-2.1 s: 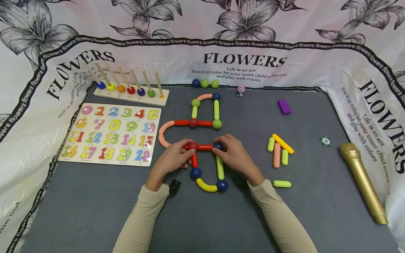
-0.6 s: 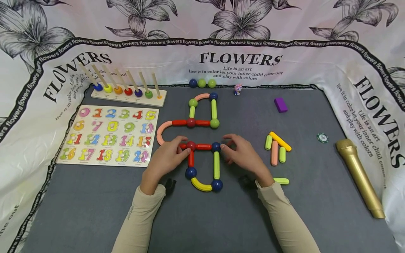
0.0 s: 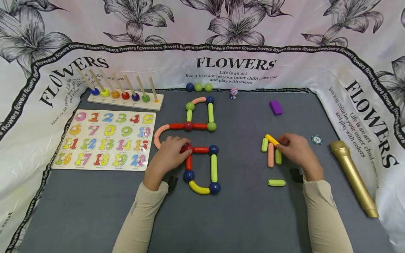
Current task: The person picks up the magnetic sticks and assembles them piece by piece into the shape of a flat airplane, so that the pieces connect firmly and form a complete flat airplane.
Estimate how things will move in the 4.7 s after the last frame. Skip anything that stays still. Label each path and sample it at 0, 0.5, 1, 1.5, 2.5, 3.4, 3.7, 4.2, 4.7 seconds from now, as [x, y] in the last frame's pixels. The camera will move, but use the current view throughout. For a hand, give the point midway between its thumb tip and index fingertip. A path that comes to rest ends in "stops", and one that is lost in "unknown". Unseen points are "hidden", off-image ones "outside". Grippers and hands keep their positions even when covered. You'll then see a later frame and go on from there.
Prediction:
long yellow magnetic stick: [275, 143] [268, 127] [226, 128] stops
straight pink magnetic stick: [271, 155] [271, 155] hidden hidden [274, 150] [229, 146] stops
right hand: [278, 143] [270, 132] [231, 129] [248, 128] [272, 140] [242, 138] [237, 107] [194, 86] [190, 85]

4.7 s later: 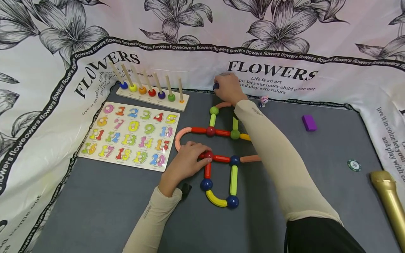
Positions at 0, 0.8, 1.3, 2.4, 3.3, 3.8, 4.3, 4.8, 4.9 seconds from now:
blue magnetic ball: [216, 86] [276, 139] [272, 143] [267, 148] stops
short green magnetic stick: hidden hidden hidden hidden [292, 144] [279, 140] stops
short green magnetic stick: [315, 180] [315, 180] [315, 180] [315, 180] [315, 180] [315, 180] [319, 186] [307, 168] [296, 161]
left hand: [214, 156] [254, 153] [262, 161] [256, 150] [258, 153] stops
right hand: [219, 88] [279, 138] [275, 142] [288, 144] [293, 141] [287, 135] [311, 173] [306, 162] [299, 158]

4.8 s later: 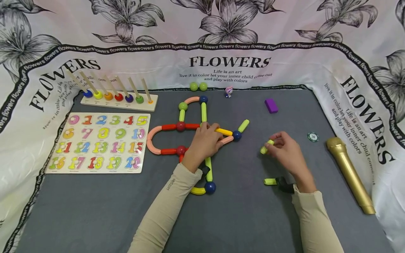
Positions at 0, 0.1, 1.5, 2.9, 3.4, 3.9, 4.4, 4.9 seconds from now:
short green magnetic stick: [267, 147] [256, 142] hidden [248, 139] stops
green magnetic ball: [194, 86] [194, 86] [192, 86] [250, 117] stops
green magnetic ball: [203, 86] [203, 86] [203, 86] [203, 86] [203, 86] [202, 82] [213, 82] [257, 122]
left hand: [227, 142] [227, 142] [217, 147] [222, 145] stops
right hand: [268, 143] [262, 140] [197, 85] [252, 117] [233, 99] [205, 86] [215, 85] [258, 121]

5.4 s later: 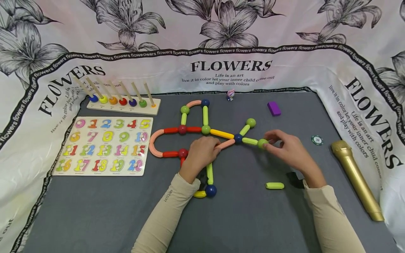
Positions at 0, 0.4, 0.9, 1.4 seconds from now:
short green magnetic stick: [275, 186] [276, 185] [276, 140] [263, 139]
left hand: [223, 150] [234, 142] [254, 140] [253, 140]
right hand: [267, 141] [272, 182] [278, 137] [265, 137]

